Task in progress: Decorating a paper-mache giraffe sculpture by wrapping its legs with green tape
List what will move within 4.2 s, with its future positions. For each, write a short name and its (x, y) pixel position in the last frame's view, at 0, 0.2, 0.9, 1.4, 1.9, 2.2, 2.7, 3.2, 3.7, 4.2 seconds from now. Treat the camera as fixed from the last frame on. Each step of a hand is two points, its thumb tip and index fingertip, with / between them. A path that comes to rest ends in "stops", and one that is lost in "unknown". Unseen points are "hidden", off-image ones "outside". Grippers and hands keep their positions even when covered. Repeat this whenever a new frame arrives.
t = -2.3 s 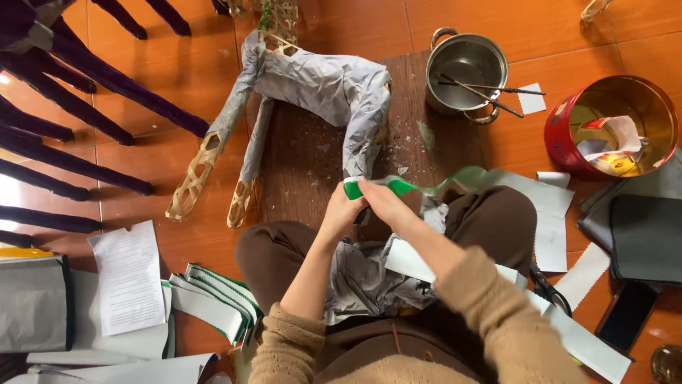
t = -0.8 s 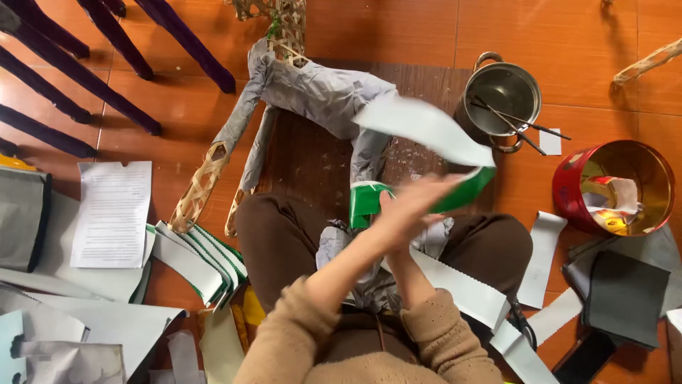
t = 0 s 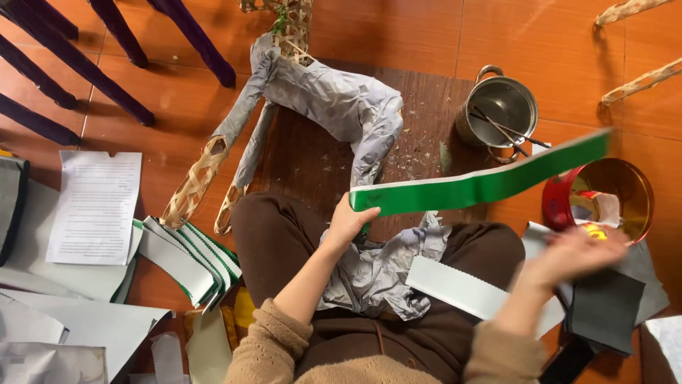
green paper strip with white back: (474, 186) (438, 189) (323, 163) (425, 194) (462, 192) (425, 186) (349, 177) (413, 174) (416, 175) (382, 174)
left hand: (380, 210)/(364, 194) (379, 207)/(354, 181) (334, 136)/(301, 117) (382, 183)/(358, 158) (382, 194)/(368, 182) (376, 194)/(353, 168) (352, 171)/(314, 145) (419, 186)/(399, 148) (382, 183)/(369, 167) (380, 185)/(354, 153)
right hand: (563, 235)/(590, 224) (378, 206)/(385, 185) (351, 189)/(381, 168) (388, 186)/(391, 185) (534, 197)/(551, 205) (399, 201)/(407, 182) (353, 172)/(353, 169) (386, 174)/(390, 176) (447, 173)/(452, 179) (374, 169)/(392, 181)

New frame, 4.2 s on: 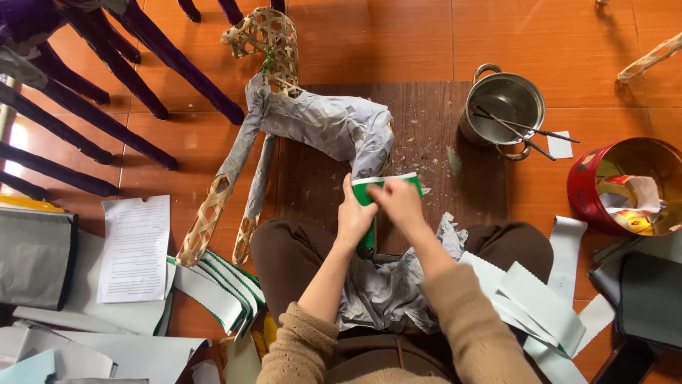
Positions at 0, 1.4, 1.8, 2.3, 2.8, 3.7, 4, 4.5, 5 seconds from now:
paper-mache animal sculpture on a bamboo frame: (320, 124) (335, 113) (339, 111) (339, 112) (329, 120) (320, 127) stops
green paper strip with white back: (378, 192) (374, 197) (379, 195) (378, 195) (369, 196) (369, 201) (367, 202) (367, 198) (373, 197)
thin dark glue stick: (516, 132) (516, 132) (508, 117) (516, 122) (470, 146) (386, 182) (392, 155) (425, 129) (496, 133)
left hand: (377, 203)/(350, 175) (375, 160)/(361, 134) (370, 157)/(372, 139) (367, 155)/(369, 141) (360, 162)/(359, 145) (362, 178)/(356, 149) (360, 178)/(354, 149) (362, 175)/(356, 141) (338, 155)/(360, 138)
right hand: (369, 188)/(390, 198) (504, 148)/(524, 118) (530, 125)/(531, 127) (532, 135)/(532, 130) (497, 191)/(486, 174) (427, 201)/(416, 200) (429, 187)/(420, 182) (458, 170)/(450, 158) (396, 195)/(410, 202)

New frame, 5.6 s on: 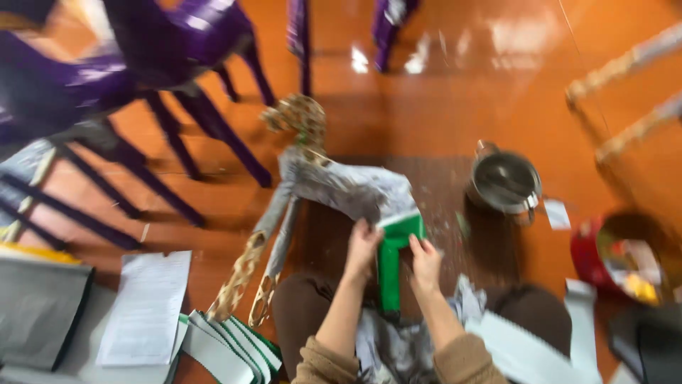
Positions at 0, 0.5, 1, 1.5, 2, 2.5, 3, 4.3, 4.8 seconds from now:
paper-mache animal sculpture on a bamboo frame: (350, 192) (343, 194) (342, 190) (348, 185) (347, 190) (347, 191) (347, 194) (318, 218) (318, 218)
green paper strip with white back: (394, 245) (396, 234) (399, 230) (405, 223) (401, 230) (394, 244) (394, 246) (390, 251) (390, 251)
left hand: (384, 228)/(371, 218) (401, 242)/(384, 225) (401, 241)/(377, 229) (401, 239)/(383, 233) (406, 237)/(384, 230) (406, 237)/(370, 220) (408, 271)/(378, 238) outside outside
right hand: (410, 238)/(412, 237) (417, 220)/(419, 225) (416, 216)/(414, 218) (424, 200)/(424, 198) (419, 207)/(419, 207) (424, 196)/(420, 205) (410, 190)/(417, 173) unknown

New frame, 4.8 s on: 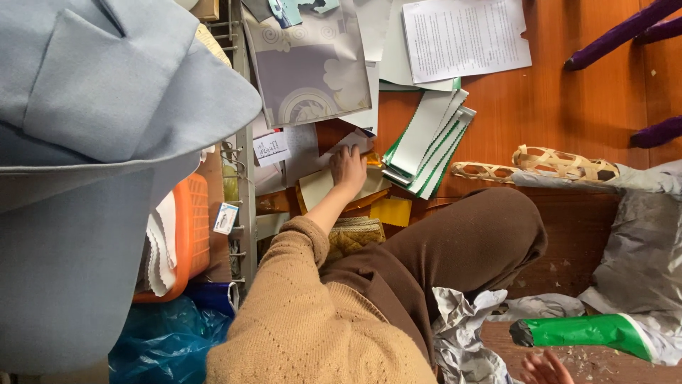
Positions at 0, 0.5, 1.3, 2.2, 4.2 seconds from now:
paper-mache animal sculpture on a bamboo frame: (645, 245) (645, 245) (671, 254) (670, 272) outside
green paper strip with white back: (591, 332) (591, 332) (613, 337) (637, 370) outside
white handwritten paper slip: (272, 148) (275, 149) (273, 145) (295, 148) (267, 164)
left hand: (366, 158)/(356, 147) (317, 153)/(309, 146) (318, 153)/(309, 146) (321, 158)/(313, 137) (546, 253)/(550, 245)

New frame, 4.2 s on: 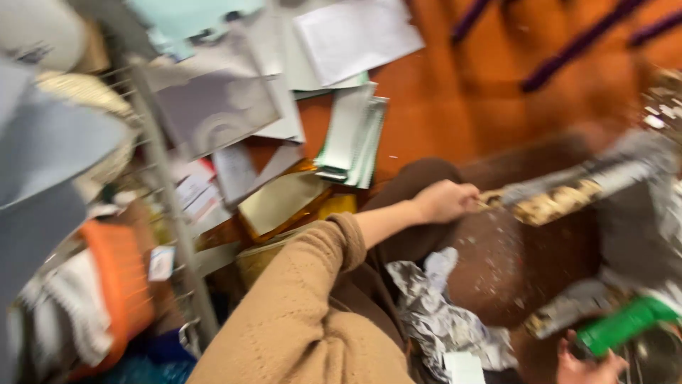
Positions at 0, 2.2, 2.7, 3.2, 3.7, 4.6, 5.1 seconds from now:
paper-mache animal sculpture on a bamboo frame: (639, 224) (623, 192) (657, 229) stops
black paper square: hidden outside outside (484, 260) (450, 256) (450, 235) (502, 225)
black paper square: hidden outside outside outside (533, 305) outside outside
left hand: (473, 206)/(475, 198) (462, 155)/(464, 151) (492, 233)/(495, 229) (472, 231)/(467, 230) (459, 230)/(430, 208) (451, 215)/(450, 216) (483, 192)/(485, 206)
right hand: (604, 372)/(595, 362) outside outside (522, 295)/(535, 289) (526, 321)/(554, 325) outside (515, 257)/(521, 242)

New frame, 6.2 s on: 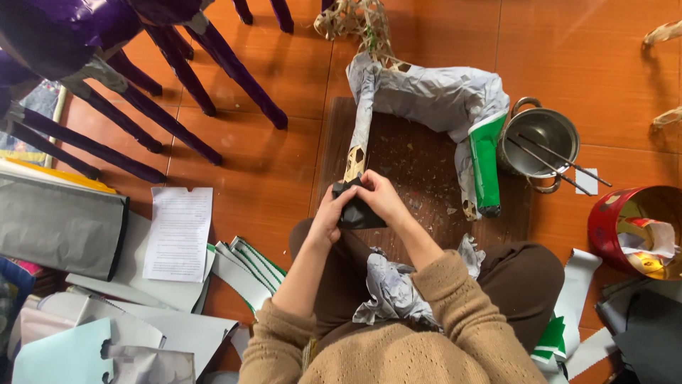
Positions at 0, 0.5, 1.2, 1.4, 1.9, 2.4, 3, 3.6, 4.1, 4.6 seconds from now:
paper-mache animal sculpture on a bamboo frame: (426, 96) (424, 98) (425, 97) (426, 96) (431, 94) (430, 92) (418, 98) (426, 101) (427, 108) (423, 113)
green paper strip with white back: (575, 290) (575, 290) (575, 290) (575, 290) (575, 290) (575, 290) (561, 178) (507, 174) (485, 181) (436, 228)
black paper square: (357, 208) (365, 214) (352, 214) (351, 215) (342, 214) (340, 218) (338, 223) (347, 226) (350, 228) (342, 234)
left hand: (356, 185)/(348, 180) (374, 191)/(361, 181) (365, 183)/(359, 179) (374, 188)/(368, 182) (361, 200)/(353, 196) (359, 197)/(364, 182) (355, 194)/(358, 186) (363, 191)/(357, 196) (364, 193)/(359, 196) (312, 192)/(323, 197)
right hand: (353, 189)/(358, 187) (402, 195)/(393, 190) (358, 210)/(370, 188) (364, 205)/(362, 186) (479, 237)/(480, 226) (565, 321)/(594, 324) (594, 170)/(590, 168) (491, 139)/(492, 145) (491, 197)/(489, 160) (348, 225)/(338, 206)

